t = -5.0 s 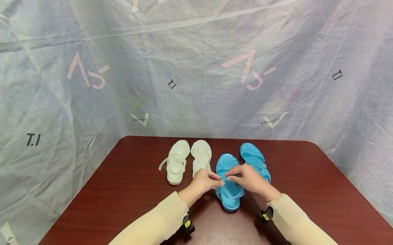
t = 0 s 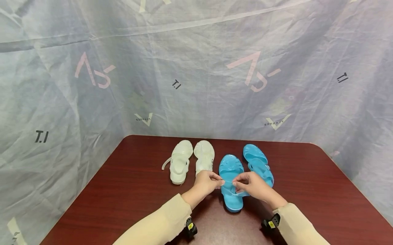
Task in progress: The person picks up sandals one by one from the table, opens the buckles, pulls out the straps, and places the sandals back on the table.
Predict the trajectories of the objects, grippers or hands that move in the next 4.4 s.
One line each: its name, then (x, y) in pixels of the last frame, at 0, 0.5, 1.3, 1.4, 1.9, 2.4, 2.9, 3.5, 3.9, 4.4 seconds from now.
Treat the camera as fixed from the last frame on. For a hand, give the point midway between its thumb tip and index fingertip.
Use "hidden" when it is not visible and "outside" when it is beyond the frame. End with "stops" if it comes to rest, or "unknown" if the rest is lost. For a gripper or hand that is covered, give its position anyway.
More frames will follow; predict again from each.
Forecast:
left hand: (224, 183) (223, 183) (222, 183) (222, 184) (223, 184) (227, 192) (229, 193) (229, 192) (228, 189) (229, 186)
right hand: (233, 184) (236, 183) (244, 176) (244, 174) (244, 175) (247, 187) (244, 191) (243, 189) (242, 187) (242, 184)

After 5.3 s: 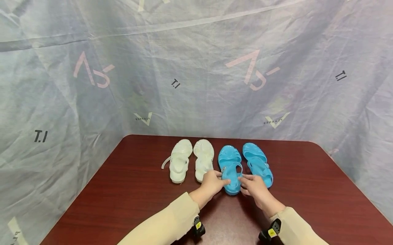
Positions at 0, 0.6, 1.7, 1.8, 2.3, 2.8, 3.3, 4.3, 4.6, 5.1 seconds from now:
blue jelly sandal: (230, 169) (230, 166) (230, 162) stops
left hand: (228, 180) (228, 176) (226, 169) (226, 169) (225, 168) (226, 168) (224, 165) (231, 154) (232, 154) (236, 154)
right hand: (241, 177) (240, 174) (240, 168) (239, 168) (239, 167) (240, 168) (242, 164) (243, 153) (244, 151) (249, 151)

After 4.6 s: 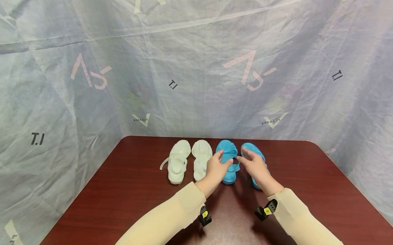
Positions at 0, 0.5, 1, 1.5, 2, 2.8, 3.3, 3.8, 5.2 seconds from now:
blue jelly sandal: (255, 163) (255, 163) (255, 163) (255, 163) (255, 163) (255, 165) (256, 165) (257, 168) (259, 175)
left hand: (229, 154) (234, 155) (239, 156) (247, 156) (253, 162) (255, 168) (256, 171) (257, 174) (260, 184)
right hand: (241, 152) (246, 152) (253, 152) (261, 153) (265, 154) (266, 164) (265, 168) (266, 172) (270, 180)

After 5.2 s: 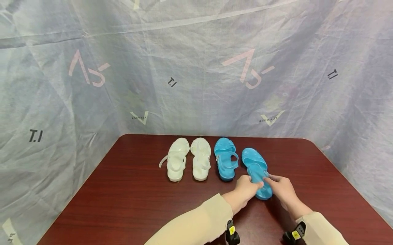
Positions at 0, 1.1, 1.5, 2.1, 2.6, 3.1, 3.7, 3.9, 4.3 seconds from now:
blue jelly sandal: (257, 172) (259, 179) (260, 181) stops
left hand: (259, 181) (261, 190) (262, 192) (263, 194) (257, 181) (271, 179) (272, 185) stops
right hand: (268, 177) (270, 183) (271, 185) (272, 185) (272, 185) (276, 191) stops

